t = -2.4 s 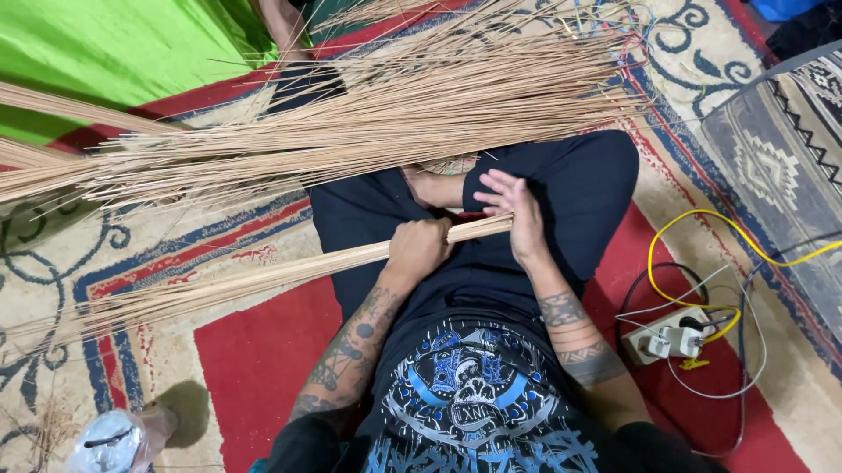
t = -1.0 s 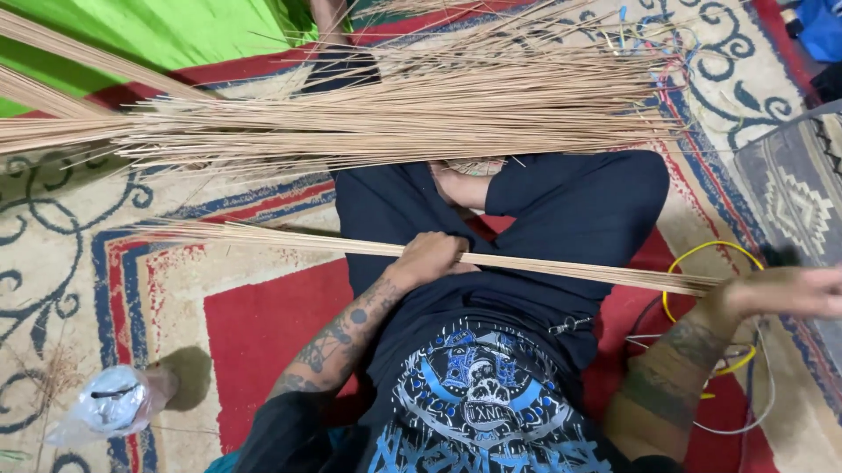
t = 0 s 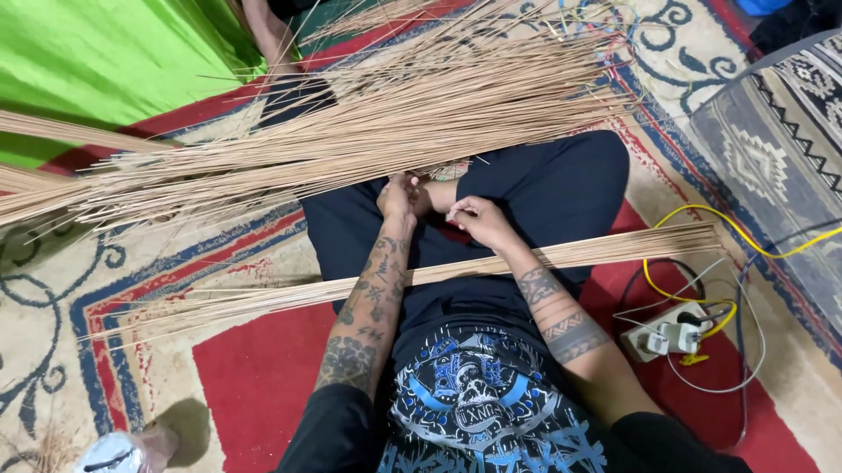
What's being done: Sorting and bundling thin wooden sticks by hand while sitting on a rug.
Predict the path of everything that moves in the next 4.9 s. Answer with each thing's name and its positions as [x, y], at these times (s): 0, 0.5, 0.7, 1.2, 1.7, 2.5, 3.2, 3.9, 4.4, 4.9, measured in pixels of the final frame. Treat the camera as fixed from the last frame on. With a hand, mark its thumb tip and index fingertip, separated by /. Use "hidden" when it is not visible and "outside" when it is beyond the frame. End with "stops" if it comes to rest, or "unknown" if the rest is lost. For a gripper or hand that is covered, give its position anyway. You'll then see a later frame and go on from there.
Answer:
thin wooden stick: hidden hidden hidden [395, 184] [429, 202] [435, 197] [500, 186] [495, 192] [522, 172] [504, 190]
left hand: [400, 170]/[400, 174] [396, 174]/[394, 174] [393, 173]/[394, 175] [365, 187]/[362, 190] [401, 207]/[404, 206] [387, 201]/[391, 200] [298, 208]/[300, 209] [202, 232]/[205, 227] [210, 229]/[212, 224] [222, 217]/[224, 214]
right hand: [453, 217]/[449, 209] [454, 220]/[449, 211] [455, 219]/[450, 211] [479, 187]/[475, 181] [484, 189]/[471, 186] [486, 185]/[477, 185] [541, 175]/[523, 180] [547, 176]/[529, 183] [540, 170]/[525, 168] [526, 175]/[511, 182]

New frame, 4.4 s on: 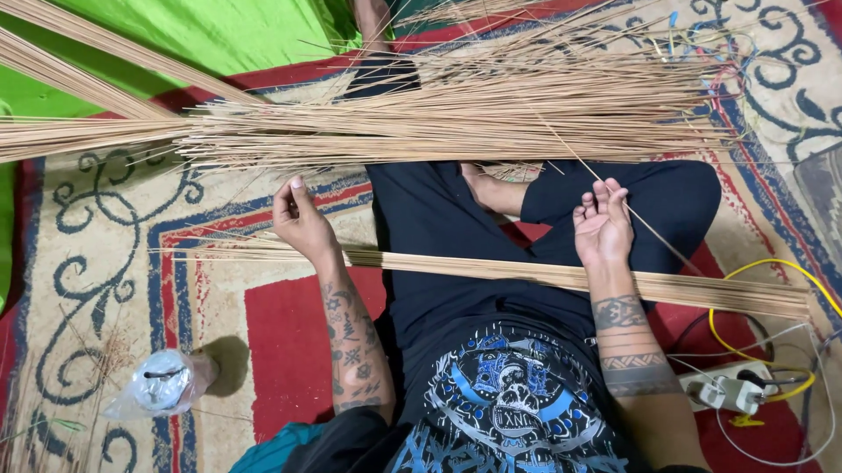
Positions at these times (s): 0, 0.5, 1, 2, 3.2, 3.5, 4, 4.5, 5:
thin wooden stick: [605, 187] [581, 201] [509, 182] [519, 223] hidden hidden hidden hidden hidden
thin wooden stick: hidden hidden hidden hidden hidden [401, 152] [383, 154] [453, 179] [516, 182]
left hand: [296, 181]/[298, 177] [309, 172]/[311, 169] [320, 173]/[321, 170] [490, 230]/[496, 230] [432, 130]/[430, 136] [420, 134]/[419, 147] [388, 148]/[386, 150] [457, 179]/[457, 173] [456, 183]/[458, 179]
right hand: [626, 188]/[609, 183] [608, 191]/[590, 195] [614, 190]/[596, 193] [542, 224]/[540, 235] [525, 243]/[524, 235] [528, 242]/[525, 234] [527, 243]/[526, 235] [573, 201]/[567, 185] [611, 201]/[609, 180]

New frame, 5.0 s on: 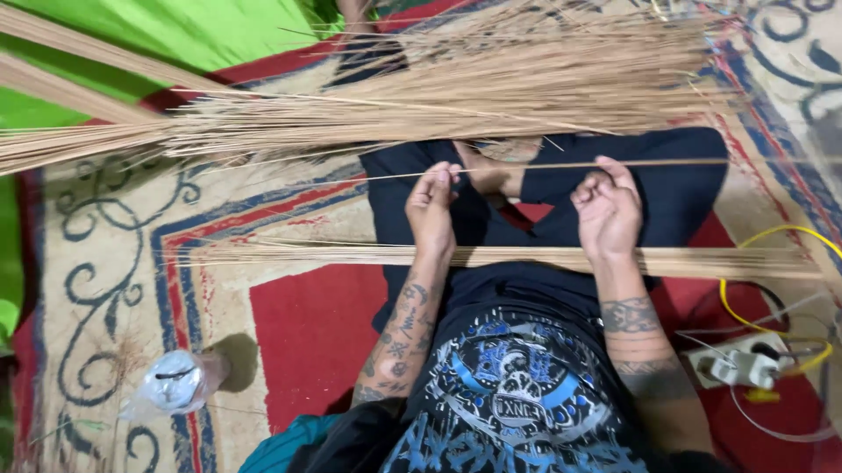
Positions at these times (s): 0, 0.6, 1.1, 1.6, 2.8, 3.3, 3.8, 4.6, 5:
thin wooden stick: [507, 167] [485, 172] [474, 178] [454, 180] [449, 185] [463, 193] [462, 185] [428, 196] [458, 202]
left hand: [446, 173]/[447, 168] [360, 172]/[360, 164] [359, 173]/[357, 163] [359, 178]/[357, 168] [429, 182]/[429, 172] [437, 190]/[438, 181] [422, 190]/[416, 183] [381, 193]/[365, 181] [443, 198]/[430, 194]
right hand: [605, 180]/[601, 159] [691, 164]/[674, 157] [696, 169]/[679, 162] [717, 169]/[708, 161] [646, 177]/[639, 167] [676, 177]/[666, 165] [648, 175]/[629, 171] [736, 180]/[726, 185] [624, 213]/[610, 216]

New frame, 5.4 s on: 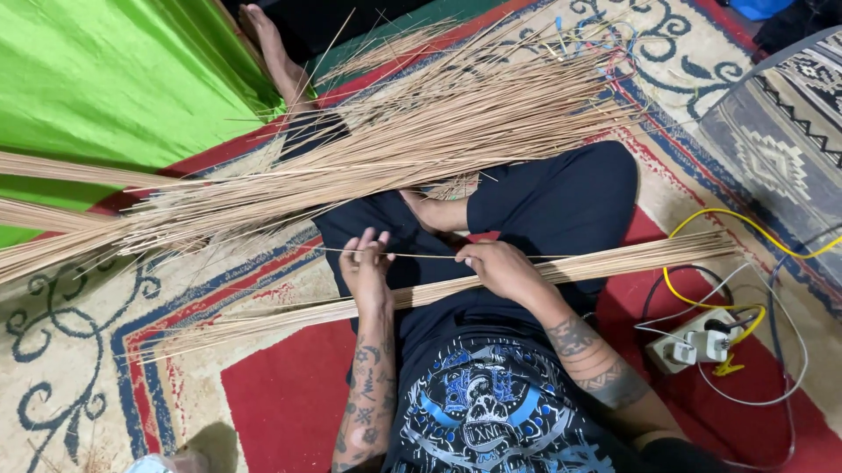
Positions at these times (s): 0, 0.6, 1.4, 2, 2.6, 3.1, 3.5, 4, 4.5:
thin wooden stick: [487, 258] [460, 248] hidden hidden hidden hidden hidden hidden hidden
thin wooden stick: hidden hidden hidden [394, 211] [411, 208] [499, 188] [454, 223] [462, 225] [478, 226]
left hand: [374, 240]/[348, 246] [417, 266]/[417, 259] [345, 234]/[328, 218] [394, 220]/[400, 212] [408, 223]/[420, 214] [426, 231]/[390, 205] [352, 231]/[348, 216] [328, 243]/[329, 241] [394, 235]/[395, 225]
right hand: [470, 260]/[461, 260] [480, 250]/[464, 249] [468, 290]/[467, 294] [464, 264]/[459, 236] [506, 211]/[500, 202] [547, 190]/[539, 189] [535, 195]/[519, 202] [573, 193]/[549, 194] [483, 219]/[470, 217]

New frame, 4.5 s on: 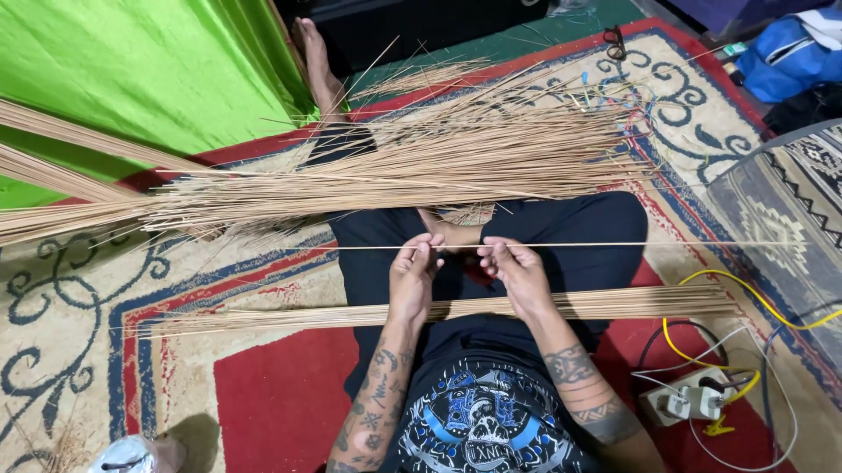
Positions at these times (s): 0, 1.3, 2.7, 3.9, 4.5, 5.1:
small bundle of wooden sticks: [441, 310] [438, 304] [453, 298] stops
thin wooden stick: hidden hidden [398, 207] [426, 241] [430, 234] [452, 190]
left hand: [418, 242]/[420, 233] [445, 299]/[451, 296] [394, 208]/[392, 207] [310, 244]/[310, 235] [226, 277]/[241, 266] [249, 271]/[265, 264]
right hand: [506, 239]/[492, 236] [485, 289]/[479, 283] [485, 278]/[480, 260] [574, 226]/[555, 231] [601, 222]/[588, 221] [607, 227]/[595, 219]

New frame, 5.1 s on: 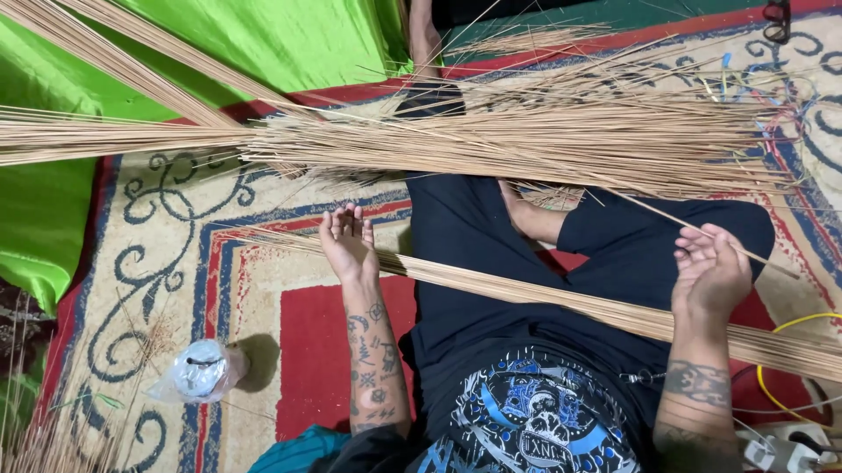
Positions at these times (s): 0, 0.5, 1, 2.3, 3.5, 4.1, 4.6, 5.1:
small bundle of wooden sticks: [533, 292] [533, 292] [533, 292] [496, 289] stops
thin wooden stick: [539, 164] [512, 214] [510, 226] [588, 318] [603, 316] stops
thin wooden stick: hidden hidden hidden hidden hidden hidden [420, 189] [500, 203]
left hand: [325, 215]/[339, 211] [397, 210]/[404, 199] [459, 216]/[467, 214] [503, 289]/[516, 291] [484, 163]/[492, 169] [488, 171]/[489, 172] [432, 184]/[427, 187] [429, 183]/[424, 185]
right hand: [724, 237]/[711, 226] [691, 235]/[678, 231] [671, 232]/[647, 232] [554, 281]/[551, 263] [555, 279]/[554, 263] [557, 277]/[555, 260] [597, 239]/[587, 227] [722, 226]/[703, 215]

